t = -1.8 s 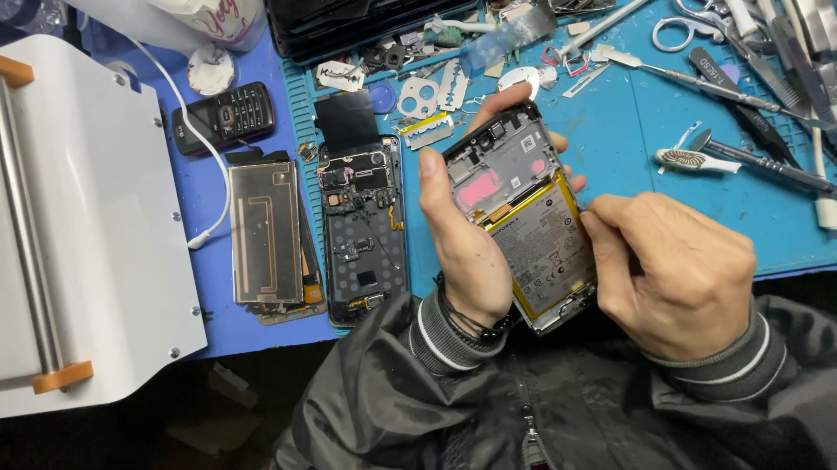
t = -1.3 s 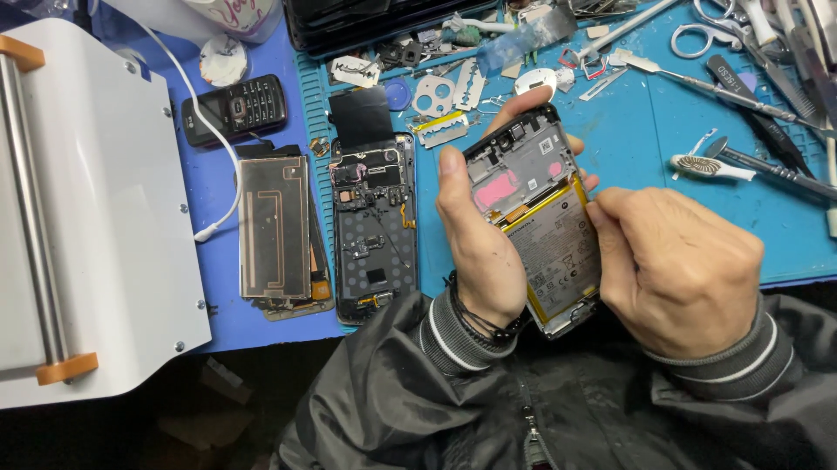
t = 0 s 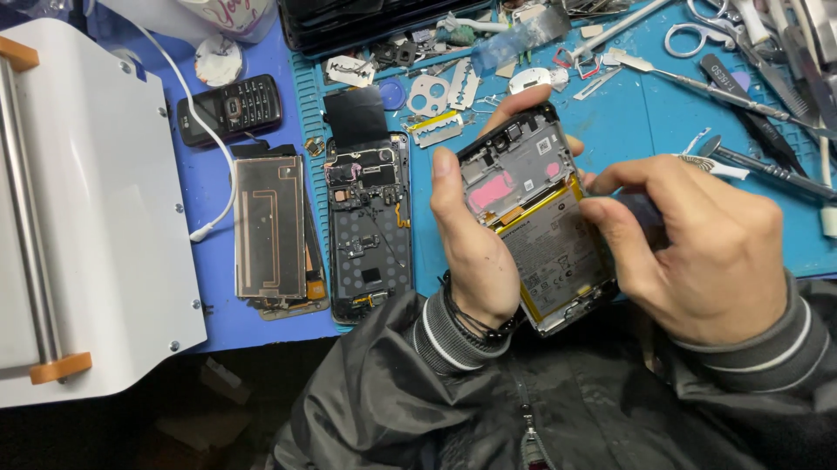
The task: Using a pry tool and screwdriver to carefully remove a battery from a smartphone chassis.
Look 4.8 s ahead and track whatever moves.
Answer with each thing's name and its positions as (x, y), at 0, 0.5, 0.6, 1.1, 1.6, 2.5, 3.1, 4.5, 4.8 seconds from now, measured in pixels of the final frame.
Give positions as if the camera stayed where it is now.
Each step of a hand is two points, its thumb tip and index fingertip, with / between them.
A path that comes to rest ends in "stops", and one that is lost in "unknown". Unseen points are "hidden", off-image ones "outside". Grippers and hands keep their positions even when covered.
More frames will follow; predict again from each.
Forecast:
thin blue plastic strip: (634, 209) (606, 214) (611, 226) (614, 228) (616, 226) (621, 222) (603, 220) (627, 247) (626, 230)
right hand: (597, 202)/(609, 186) (615, 229)/(615, 238) (610, 241)/(608, 243) (614, 246)/(616, 253) (601, 211)/(597, 206) (599, 206)/(595, 198) (611, 237)/(614, 238) (599, 218)/(605, 215) (602, 206)/(598, 203)

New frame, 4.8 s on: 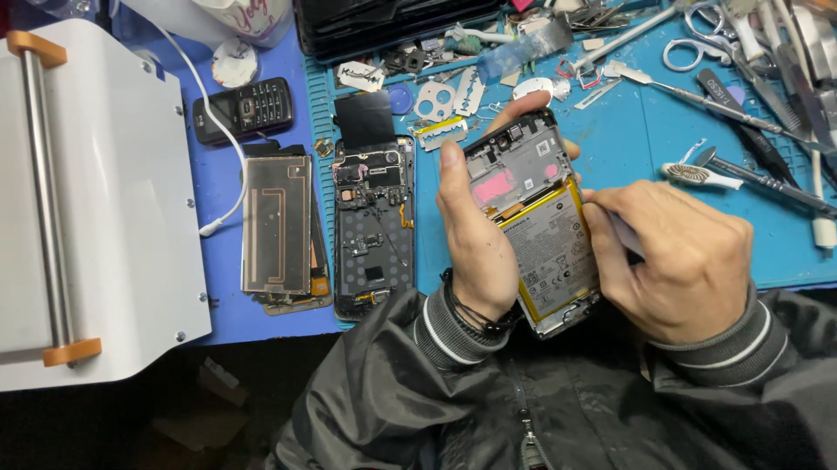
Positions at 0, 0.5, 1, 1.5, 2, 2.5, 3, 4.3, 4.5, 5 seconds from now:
smartphone chassis with yellow-edged battery: (531, 221) (532, 222) (540, 225) (517, 211) (522, 215) (524, 215) (536, 215) (532, 212) (539, 214) (538, 226)
thin blue plastic strip: (624, 232) (622, 249) (614, 229) (638, 225) (628, 258) (634, 249) (665, 224) (661, 162) (677, 148) (700, 97)
left hand: (445, 147)/(540, 94) (451, 143)/(538, 94) (457, 143)/(550, 102) (410, 152)/(500, 90) (420, 150)/(510, 93) (425, 147)/(516, 87) (443, 145)/(535, 85) (423, 156)/(508, 82) (424, 156)/(514, 80) (431, 153)/(518, 78)
right hand: (600, 208)/(596, 205) (600, 224)/(600, 222) (614, 247)/(611, 245) (597, 210)/(603, 203) (598, 239)/(597, 229) (603, 245)/(607, 237) (620, 215)/(636, 214) (670, 195)/(700, 151) (702, 169)/(711, 147) (715, 119)/(724, 87)

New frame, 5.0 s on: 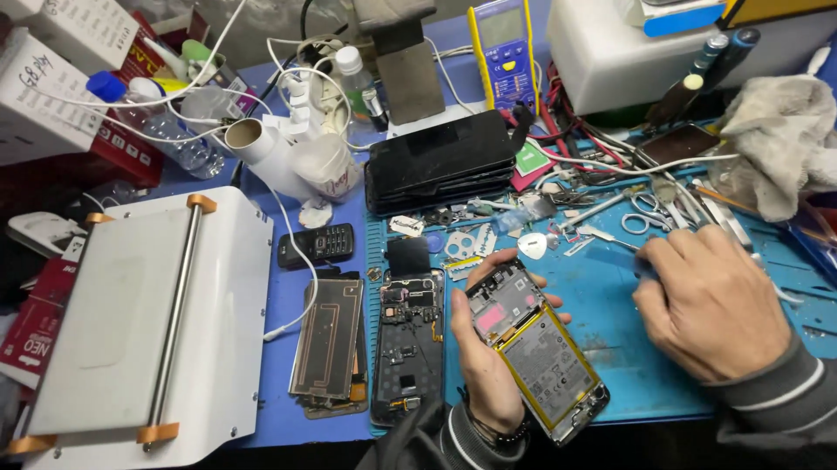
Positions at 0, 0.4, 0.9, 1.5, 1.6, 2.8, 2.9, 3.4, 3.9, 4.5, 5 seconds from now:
smartphone chassis with yellow-edged battery: (534, 349) (526, 352) (523, 356) (524, 352) (519, 341) (519, 325) (518, 324) (518, 329) (520, 330) (520, 338) (518, 341)
thin blue plastic strip: (641, 265) (590, 288) stops
long metal pry tool: (630, 247) (659, 259) (715, 252) (740, 384) (727, 353) (669, 377) (671, 391) (663, 341) (661, 331) (663, 324) (670, 327)
left hand: (456, 293)/(511, 250) (453, 294)/(509, 251) (449, 295)/(506, 253) (450, 292)/(507, 252) (446, 289)/(501, 251) (439, 293)/(491, 249) (436, 299)/(492, 250) (434, 300)/(493, 254) stops
right hand: (648, 280)/(648, 260) (683, 266)/(676, 248) (745, 263)/(732, 248) (664, 371)/(687, 355) (660, 352)/(689, 335) (609, 370)/(622, 359) (607, 372)/(615, 362) (619, 344)/(633, 336) (627, 342)/(651, 330) (623, 340)/(645, 330) (621, 342)/(633, 336)

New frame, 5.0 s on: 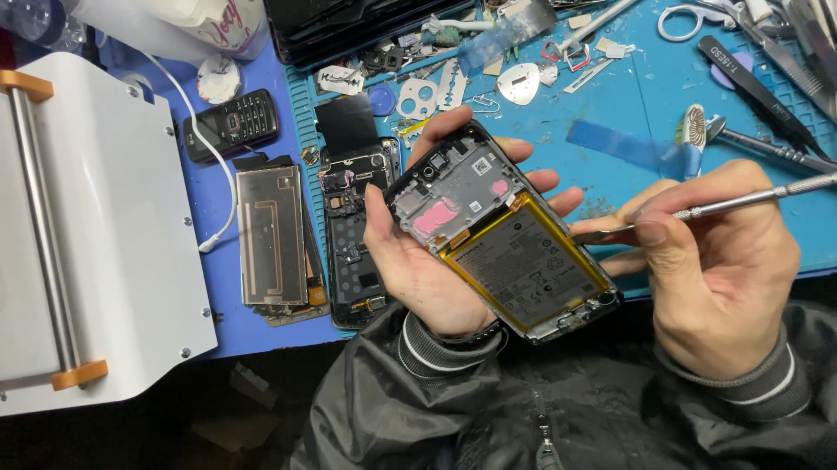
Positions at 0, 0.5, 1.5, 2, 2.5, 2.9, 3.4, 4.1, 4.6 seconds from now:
smartphone chassis with yellow-edged battery: (498, 231) (491, 237) (489, 241) (508, 235) (569, 232) (569, 235) (562, 232) (571, 245) (552, 247)
thin blue plastic strip: (628, 148) (628, 148) (628, 148) (628, 148) (628, 148) (628, 148) (628, 148) (628, 148) (579, 149)
long metal pry tool: (739, 202) (751, 113) (739, 61) (743, 43) (688, 82) (679, 83) (645, 78) (628, 109) (628, 109)
left hand: (370, 187)/(457, 110) (350, 194)/(416, 106) (357, 205)/(426, 107) (377, 223)/(418, 127) (564, 273)/(539, 198) (559, 256)/(546, 209) (572, 274)/(541, 208) (583, 283)/(565, 202) (604, 276)/(553, 198)
right hand: (646, 220)/(665, 207) (613, 192)/(598, 153) (579, 200)/(581, 203) (605, 180)/(610, 166) (601, 186)/(606, 174) (603, 178)/(625, 129) (640, 185)/(617, 157) (750, 168)/(754, 132) (647, 158)/(641, 133)

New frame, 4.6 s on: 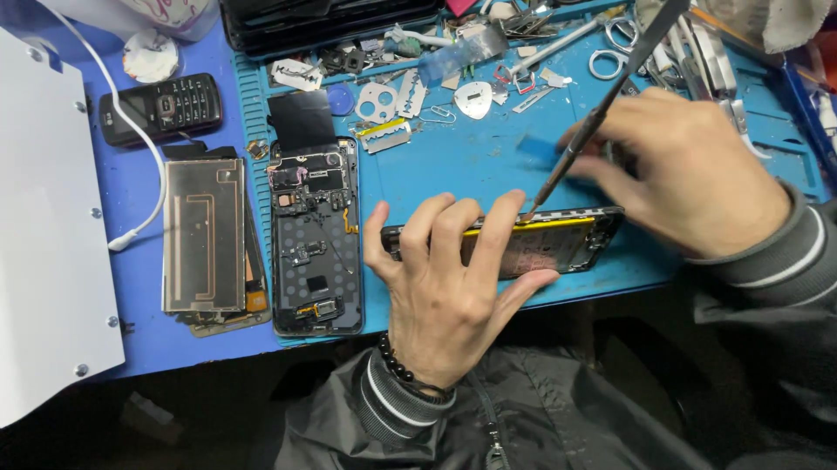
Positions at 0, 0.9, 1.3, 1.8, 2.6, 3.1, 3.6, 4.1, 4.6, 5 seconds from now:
thin blue plastic strip: (541, 150) (604, 194) (554, 198) (553, 239) (648, 201) (543, 206) (504, 207) (506, 213) (508, 219) hidden
left hand: (557, 268)/(515, 196) (547, 271)/(509, 194) (547, 274)/(506, 194) (545, 271)/(506, 191) (551, 269)/(507, 192) (546, 270)/(508, 189) (543, 269)/(505, 190) (542, 269)/(505, 193) (545, 286)/(506, 200) (543, 284)/(506, 197)
right hand: (584, 168)/(580, 146) (665, 201)/(627, 166) (614, 204)/(601, 174) (626, 222)/(600, 205) (686, 198)/(673, 193) (607, 224)/(595, 191) (585, 224)/(561, 212) (582, 217)/(550, 204) (571, 217)/(543, 181) (572, 199)/(549, 197)

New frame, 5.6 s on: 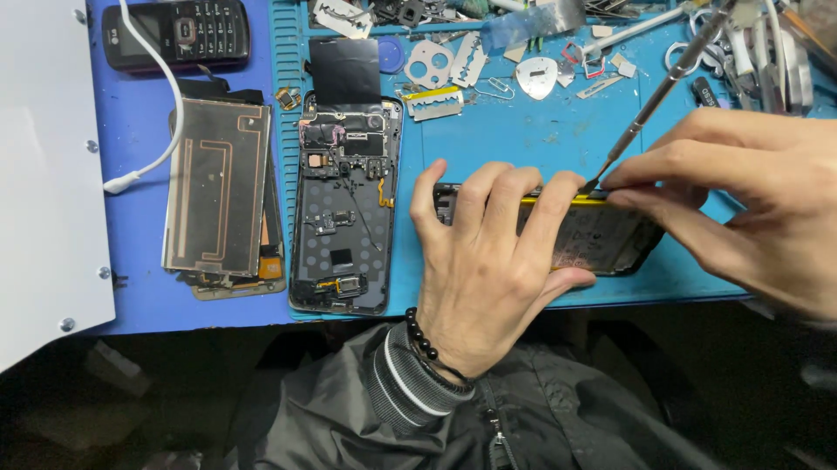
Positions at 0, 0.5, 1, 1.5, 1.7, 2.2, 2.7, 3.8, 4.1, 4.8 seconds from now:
left hand: (590, 277)/(572, 177) (591, 275)/(573, 172) (604, 281)/(578, 186) (605, 277)/(589, 183) (585, 273)/(574, 184) (577, 275)/(570, 184) (575, 271)/(566, 185) (572, 268)/(566, 188) (571, 268)/(570, 188) (578, 273)/(573, 188)
right hand: (636, 199)/(619, 186) (638, 201)/(605, 175) (636, 235)/(611, 200) (647, 235)/(619, 187) (655, 219)/(616, 190) (666, 228)/(631, 189) (666, 233)/(629, 212) (652, 221)/(607, 208) (634, 210)/(593, 213) (649, 218)/(598, 193)

